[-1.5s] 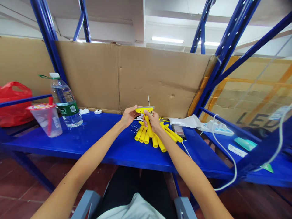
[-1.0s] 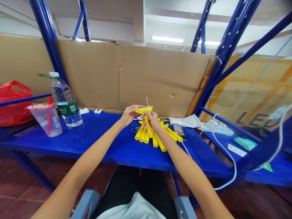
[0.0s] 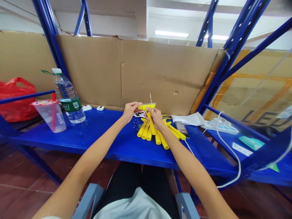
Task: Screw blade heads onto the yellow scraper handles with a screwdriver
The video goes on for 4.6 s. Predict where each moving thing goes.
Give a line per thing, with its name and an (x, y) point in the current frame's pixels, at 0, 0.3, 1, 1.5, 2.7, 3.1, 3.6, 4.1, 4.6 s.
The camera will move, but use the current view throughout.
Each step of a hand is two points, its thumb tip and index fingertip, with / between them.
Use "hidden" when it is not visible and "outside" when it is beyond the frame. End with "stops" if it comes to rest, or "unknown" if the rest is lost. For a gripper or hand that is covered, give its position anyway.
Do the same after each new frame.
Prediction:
yellow scraper with blade head: (149, 115) (154, 112) (156, 112) (154, 113) (146, 121) (145, 121) (152, 114) stops
black and cream screwdriver: (152, 106) (159, 104) (161, 106) (159, 107) hidden hidden (157, 107) stops
left hand: (143, 103)/(142, 105) (143, 109)/(144, 112) (145, 125)/(145, 122) (135, 127)/(134, 124) (144, 114)/(143, 112) (143, 114)/(140, 111) (139, 120)/(134, 119) (133, 127)/(131, 125) (136, 131)/(137, 129)
right hand: (146, 106)/(150, 111) (153, 102)/(155, 108) (156, 100)/(157, 107) (152, 103)/(155, 109) (138, 115)/(141, 116) (138, 116)/(141, 117) (149, 104)/(152, 109) (150, 104)/(152, 109) (148, 106)/(151, 110)

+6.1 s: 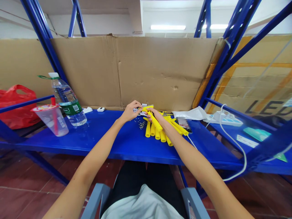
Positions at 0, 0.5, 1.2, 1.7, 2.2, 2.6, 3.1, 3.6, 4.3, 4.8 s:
yellow scraper with blade head: (152, 116) (152, 116) (150, 113) (150, 112) (150, 111) (144, 110) (139, 105) (141, 107) (132, 102) (120, 96)
black and cream screwdriver: hidden hidden (152, 107) (156, 104) (155, 102) (153, 102) (164, 100) (163, 99) (151, 105) (140, 120)
left hand: (143, 109)/(143, 110) (141, 110)/(143, 110) (142, 107)/(144, 102) (149, 110)/(153, 103) (151, 111)/(152, 101) (150, 108)/(147, 101) (139, 105)/(140, 96) (142, 107)/(143, 98) (133, 103)/(132, 92) (120, 96)/(116, 86)
right hand: (145, 108)/(146, 109) (146, 108)/(146, 109) (146, 105)/(148, 107) (149, 103)/(150, 104) (149, 105)/(148, 105) (149, 107)/(148, 104) (157, 98)/(156, 101) (155, 97)/(155, 100) (146, 107)/(150, 111) (140, 129)/(141, 127)

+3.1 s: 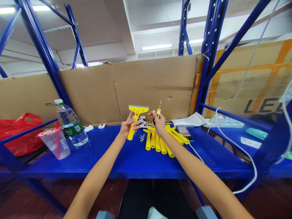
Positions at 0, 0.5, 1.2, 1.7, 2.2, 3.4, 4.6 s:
yellow scraper with blade head: (136, 119) (138, 121) (130, 117) (119, 113) (118, 114) (129, 158) (128, 159)
black and cream screwdriver: (159, 111) (157, 111) (149, 118) (140, 133) (141, 130) (146, 133) (140, 133)
left hand: (136, 119)/(136, 111) (139, 121)/(139, 112) (130, 118)/(129, 107) (118, 113)/(114, 103) (117, 115)/(112, 104) (130, 153)/(125, 146) (128, 154)/(124, 147)
right hand: (152, 110)/(152, 113) (150, 110)/(151, 113) (143, 120)/(148, 123) (141, 142)/(141, 140) (141, 135)/(140, 135) (135, 139)/(145, 140) (131, 145)/(141, 137)

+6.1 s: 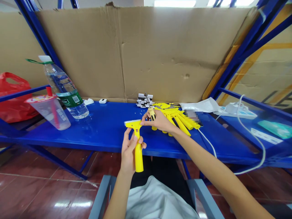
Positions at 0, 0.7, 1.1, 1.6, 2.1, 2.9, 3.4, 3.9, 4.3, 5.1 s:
black and cream screwdriver: (151, 113) (151, 113) (151, 113) (152, 112) (155, 109) (177, 124) (170, 128) (168, 128) (146, 112) (146, 113)
left hand: (137, 135)/(132, 127) (138, 135)/(133, 127) (136, 135)/(132, 127) (137, 137)/(132, 128) (136, 137)/(131, 128) (142, 138)/(135, 129) (142, 139)/(136, 130) (142, 139)/(136, 131) (134, 136)/(128, 128) (136, 138)/(130, 132)
right hand: (140, 124)/(150, 118) (141, 126)/(149, 119) (141, 125)/(148, 119) (141, 123)/(150, 118) (147, 107)/(149, 112) (179, 129)/(184, 123) (171, 131)/(176, 126) (173, 132)/(175, 123) (144, 113)/(145, 103) (141, 117)/(142, 101)

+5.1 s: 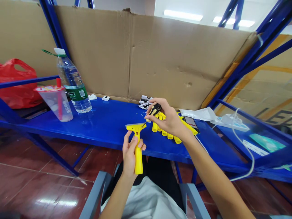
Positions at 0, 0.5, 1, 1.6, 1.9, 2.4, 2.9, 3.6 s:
right hand: (147, 117)/(149, 102) (148, 114)/(151, 100) (144, 113)/(147, 96) (145, 115)/(149, 103) (146, 117)/(148, 104) (146, 116)/(149, 104) (146, 116)/(151, 106) (147, 120)/(152, 110)

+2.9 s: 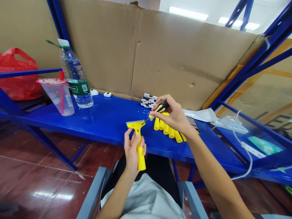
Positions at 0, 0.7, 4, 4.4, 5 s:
yellow scraper with blade head: (139, 139) (138, 139) (140, 127) (132, 130) (131, 131)
black and cream screwdriver: (155, 113) (155, 114) hidden (164, 133) (153, 113)
left hand: (140, 133)/(134, 128) (140, 133)/(134, 128) (141, 125)/(135, 114) (131, 129)/(127, 119) (129, 130)/(127, 121)

